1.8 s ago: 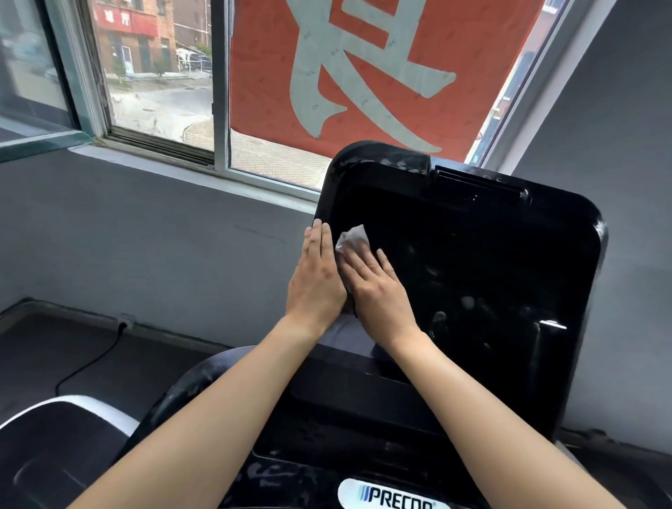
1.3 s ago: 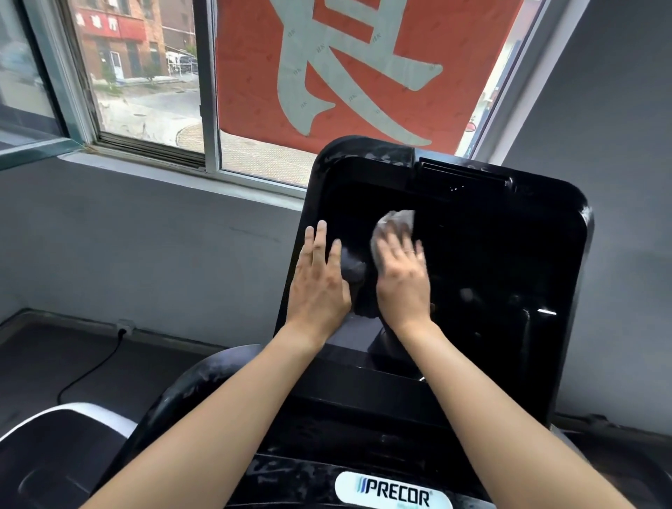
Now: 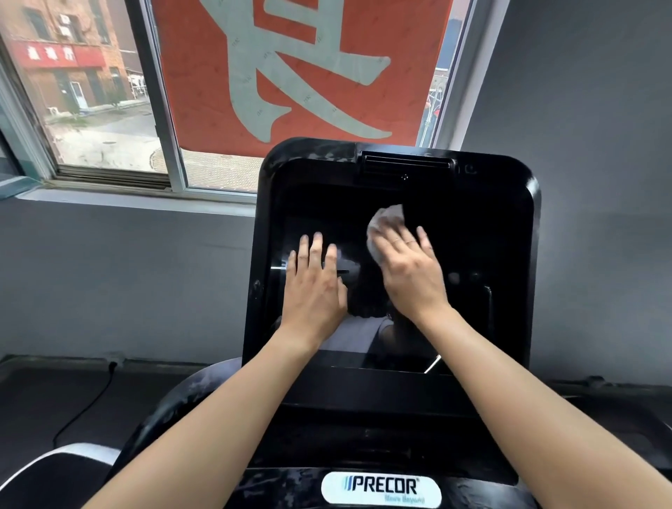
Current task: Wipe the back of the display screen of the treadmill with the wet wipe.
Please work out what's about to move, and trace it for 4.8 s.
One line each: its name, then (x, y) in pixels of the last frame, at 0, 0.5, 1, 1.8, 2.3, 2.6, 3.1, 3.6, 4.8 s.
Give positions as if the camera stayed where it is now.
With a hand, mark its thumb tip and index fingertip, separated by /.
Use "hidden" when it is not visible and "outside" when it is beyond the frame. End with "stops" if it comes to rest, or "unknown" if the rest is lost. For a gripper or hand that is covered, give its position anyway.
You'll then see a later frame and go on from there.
white wet wipe: (385, 222) (385, 216) (400, 218) (417, 214) (407, 214) (417, 215) (416, 213) (414, 213) (436, 233)
left hand: (335, 278)/(328, 244) (338, 276)/(329, 244) (346, 272)/(330, 244) (346, 272)/(330, 244) (352, 270)/(332, 245) (351, 271)/(331, 246) (355, 270)/(332, 245) (351, 271)/(332, 246) (392, 276)/(381, 248)
right hand: (389, 254)/(380, 227) (386, 243)/(380, 218) (404, 249)/(397, 220) (411, 247)/(408, 218) (408, 246)/(398, 218) (414, 246)/(414, 219) (411, 245)/(408, 219) (402, 243)/(404, 217) (421, 260)/(427, 236)

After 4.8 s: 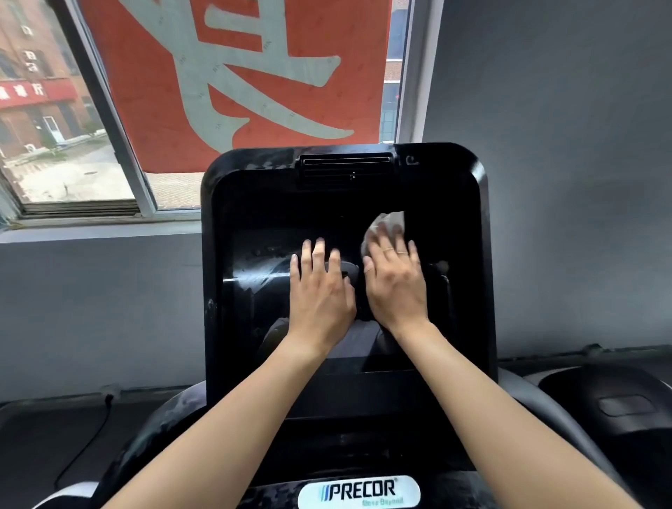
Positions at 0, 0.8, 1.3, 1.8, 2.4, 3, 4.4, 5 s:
white wet wipe: (384, 228) (457, 232) (460, 235) (458, 243) (449, 251) (397, 242) (321, 232) (269, 230)
left hand: (343, 277)/(331, 251) (387, 294)/(383, 260) (388, 295)/(383, 260) (388, 295)/(383, 262) (387, 294)/(382, 262) (337, 298)/(325, 269) (263, 313)/(245, 279) (216, 342)/(213, 293)
right hand: (372, 258)/(377, 232) (456, 267)/(455, 232) (460, 273)/(458, 235) (453, 278)/(455, 243) (446, 286)/(447, 251) (397, 280)/(395, 243) (330, 269)/(318, 234) (286, 265)/(267, 233)

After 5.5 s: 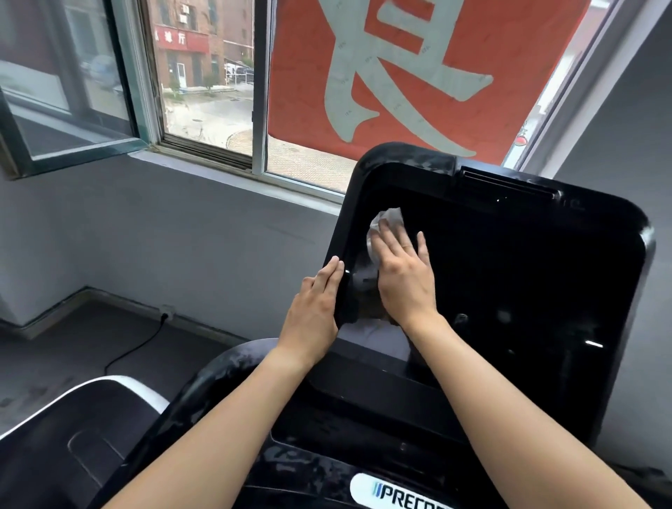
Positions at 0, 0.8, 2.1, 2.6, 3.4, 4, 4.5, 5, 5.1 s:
white wet wipe: (384, 225) (352, 263) (352, 265) (330, 252) (333, 224) (346, 189) (336, 218) (330, 244) (329, 246)
left hand: (319, 311)/(336, 264) (326, 304)/(314, 281) (326, 304)/(313, 285) (326, 306)/(314, 289) (335, 284)/(328, 262) (338, 278)/(327, 261) (337, 284)/(323, 267) (328, 308)/(314, 292) (327, 314)/(312, 302)
right hand: (388, 257)/(380, 226) (365, 299)/(350, 269) (371, 306)/(349, 270) (349, 287)/(329, 262) (351, 254)/(336, 232) (359, 220)/(349, 197) (354, 247)/(340, 230) (355, 275)/(332, 253) (354, 283)/(331, 258)

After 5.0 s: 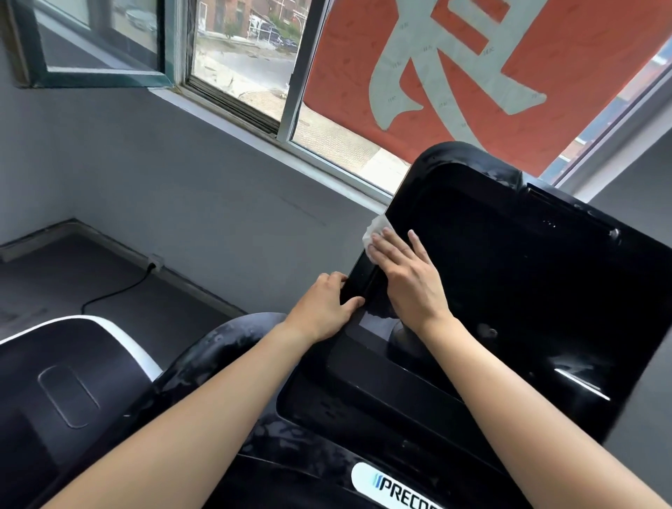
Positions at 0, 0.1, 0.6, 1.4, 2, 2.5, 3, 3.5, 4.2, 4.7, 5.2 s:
white wet wipe: (377, 233) (375, 235) (366, 254) (354, 273) (366, 265) (380, 250) (375, 250) (380, 249) (335, 299) (325, 314) (329, 315)
left hand: (362, 296)/(345, 277) (359, 302)/(342, 287) (342, 333)/(323, 313) (339, 335)/(323, 317) (337, 335)/(321, 318) (338, 335)/(321, 315) (338, 335)/(321, 315) (337, 334)/(321, 314) (320, 356)/(315, 333) (285, 370)/(304, 359) (280, 376)/(299, 367)
right hand: (397, 270)/(376, 242) (393, 277)/(374, 247) (384, 294)/(366, 266) (372, 308)/(354, 280) (385, 293)/(368, 275) (399, 289)/(381, 260) (395, 291)/(375, 263) (399, 298)/(380, 261) (351, 333)/(335, 312) (339, 351)/(325, 327) (347, 353)/(328, 326)

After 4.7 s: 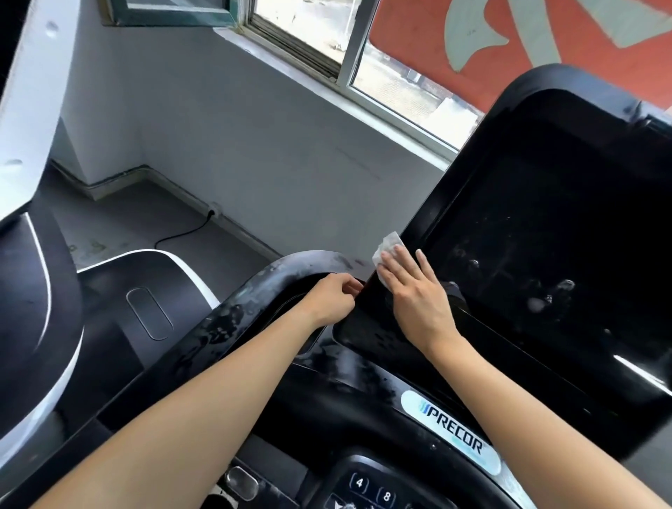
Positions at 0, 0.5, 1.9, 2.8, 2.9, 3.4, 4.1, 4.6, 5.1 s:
white wet wipe: (387, 250) (392, 251) (338, 313) (408, 279) (398, 289) (401, 281) (416, 265) (404, 308) (396, 310)
left hand: (344, 300)/(362, 293) (339, 304)/(357, 299) (323, 328)/(334, 317) (374, 284)/(381, 267) (375, 286)/(380, 267) (368, 290)/(379, 268) stops
right hand: (400, 286)/(386, 263) (407, 288)/(390, 263) (349, 342)/(335, 325) (416, 302)/(411, 293) (407, 314)/(398, 299) (407, 310)/(400, 285) (420, 294)/(410, 280) (416, 320)/(401, 310) (403, 314)/(393, 311)

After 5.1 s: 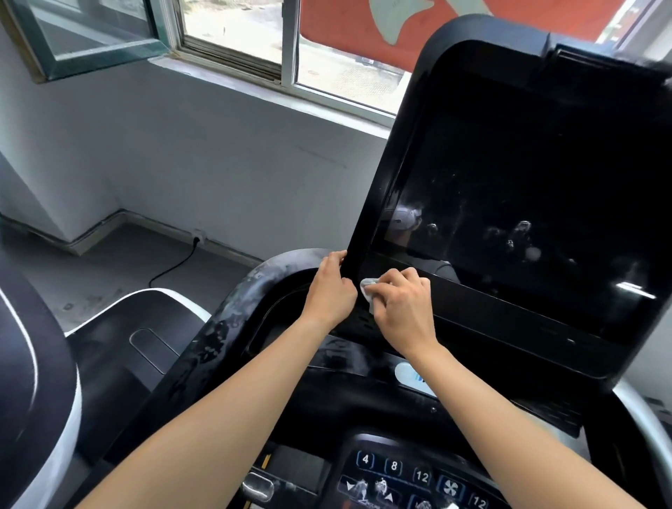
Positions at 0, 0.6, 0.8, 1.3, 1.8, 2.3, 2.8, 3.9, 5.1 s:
white wet wipe: (370, 290) (361, 288) (372, 257) (379, 254) (387, 238) (388, 232) (379, 242) (392, 200) (371, 192)
left hand: (342, 281)/(345, 253) (342, 279)/(347, 253) (342, 276)/(349, 253) (342, 271)/(350, 257) (339, 266)/(347, 257) (339, 264)/(346, 255) (338, 262)/(345, 253) (358, 229)/(356, 219) (357, 222)/(362, 215)
right hand: (377, 292)/(368, 291) (365, 289)/(361, 287) (386, 262)/(378, 240) (397, 255)/(383, 237) (408, 239)/(391, 227) (413, 233)/(397, 227) (398, 245)/(381, 244) (395, 225)/(393, 201) (379, 217)/(369, 205)

